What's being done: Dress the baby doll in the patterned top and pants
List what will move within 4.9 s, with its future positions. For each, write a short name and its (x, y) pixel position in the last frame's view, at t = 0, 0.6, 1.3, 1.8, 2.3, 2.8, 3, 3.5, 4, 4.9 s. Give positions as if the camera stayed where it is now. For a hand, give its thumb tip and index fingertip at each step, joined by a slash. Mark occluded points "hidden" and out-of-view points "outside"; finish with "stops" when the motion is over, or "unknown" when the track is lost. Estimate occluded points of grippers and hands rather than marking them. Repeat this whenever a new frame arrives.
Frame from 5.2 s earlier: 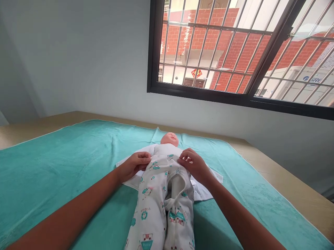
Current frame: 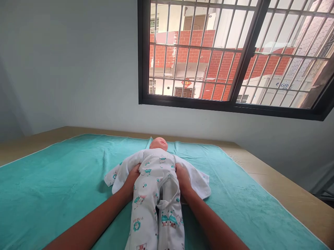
left hand: (151, 171)/(151, 165) (144, 171)/(148, 169) (146, 174)/(147, 170) (145, 169)/(145, 165) (145, 166)/(148, 162) (145, 166)/(148, 162) (145, 167)/(148, 163) (145, 172)/(145, 169) (145, 168)/(142, 167) (144, 164)/(147, 163)
right hand: (172, 172)/(173, 172) (177, 166)/(174, 170) (177, 169)/(174, 167) (179, 165)/(178, 164) (178, 165)/(174, 166) (177, 165)/(174, 164) (178, 165)/(175, 164) (178, 166)/(174, 164) (178, 167)/(175, 165) (175, 163)/(173, 163)

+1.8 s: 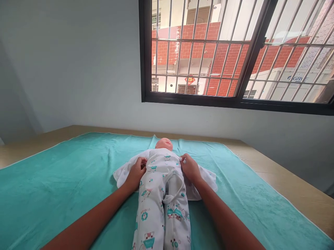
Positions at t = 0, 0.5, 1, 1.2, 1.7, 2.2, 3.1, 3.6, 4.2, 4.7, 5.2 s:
left hand: (149, 166)/(149, 163) (149, 163)/(151, 160) (148, 164)/(151, 160) (149, 165)/(152, 160) (149, 170)/(149, 166) (149, 165)/(146, 164) (147, 161)/(151, 161) (146, 158)/(150, 161) (146, 157)/(145, 158) (146, 159)/(148, 158) (150, 167)/(149, 164)
right hand: (182, 162)/(181, 162) (181, 163)/(178, 164) (181, 163)/(178, 162) (182, 163)/(179, 162) (182, 163)/(178, 162) (182, 165)/(178, 162) (179, 161)/(177, 161) (174, 155)/(172, 158) (167, 149)/(169, 152) (168, 150)/(169, 149) (180, 166)/(178, 167)

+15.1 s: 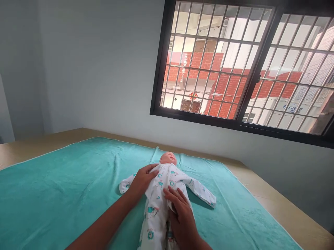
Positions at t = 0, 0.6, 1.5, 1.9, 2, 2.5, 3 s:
patterned baby top: (168, 180) (172, 183) (167, 187) (168, 186) stops
left hand: (160, 170)/(162, 164) (163, 184)/(165, 185) (127, 174)/(125, 173) (124, 164)/(122, 164) (122, 166)/(122, 166) (138, 182)/(139, 180) (163, 203)/(165, 200)
right hand: (176, 210)/(164, 198) (179, 215)/(172, 214) (211, 191)/(211, 190) (221, 188)/(221, 189) (221, 187)/(221, 189) (215, 185)/(214, 185) (183, 206)/(185, 213)

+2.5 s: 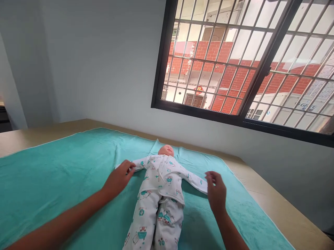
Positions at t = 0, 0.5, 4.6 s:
left hand: (135, 170)/(136, 169) (156, 189)/(158, 187) (150, 174)/(156, 174)
right hand: (207, 177)/(207, 177) (174, 193)/(176, 199) unknown

